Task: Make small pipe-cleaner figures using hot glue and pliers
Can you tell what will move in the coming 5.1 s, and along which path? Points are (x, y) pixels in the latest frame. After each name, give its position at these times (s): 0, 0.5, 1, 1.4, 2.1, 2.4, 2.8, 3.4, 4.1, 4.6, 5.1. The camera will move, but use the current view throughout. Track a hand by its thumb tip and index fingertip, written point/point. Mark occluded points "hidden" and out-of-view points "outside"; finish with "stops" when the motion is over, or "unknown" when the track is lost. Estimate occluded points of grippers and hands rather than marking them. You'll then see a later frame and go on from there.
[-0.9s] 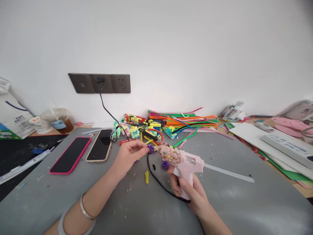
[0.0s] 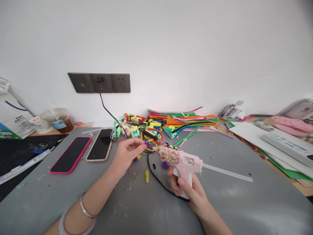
pink hot glue gun: (184, 164) (202, 166) (212, 162) (202, 165) stops
small yellow pipe-cleaner piece: (147, 176) (147, 176) (147, 176) (147, 176) (146, 178) (186, 158) (179, 138) (155, 147) (154, 148) stops
left hand: (147, 145)/(144, 146) (146, 144)/(143, 146) (148, 147)/(145, 147) (148, 147)/(145, 149) (148, 147)/(145, 149) (148, 147)/(146, 150) (148, 148)/(146, 151) stops
right hand: (179, 178)/(168, 176) (191, 179)/(185, 180) (199, 169)/(194, 169) (213, 185)/(211, 185) (153, 178)/(151, 181) (186, 157)/(191, 164) (178, 139)/(180, 141) (156, 146)/(157, 149) (154, 147)/(157, 151) (153, 149)/(157, 153) (153, 149)/(156, 154)

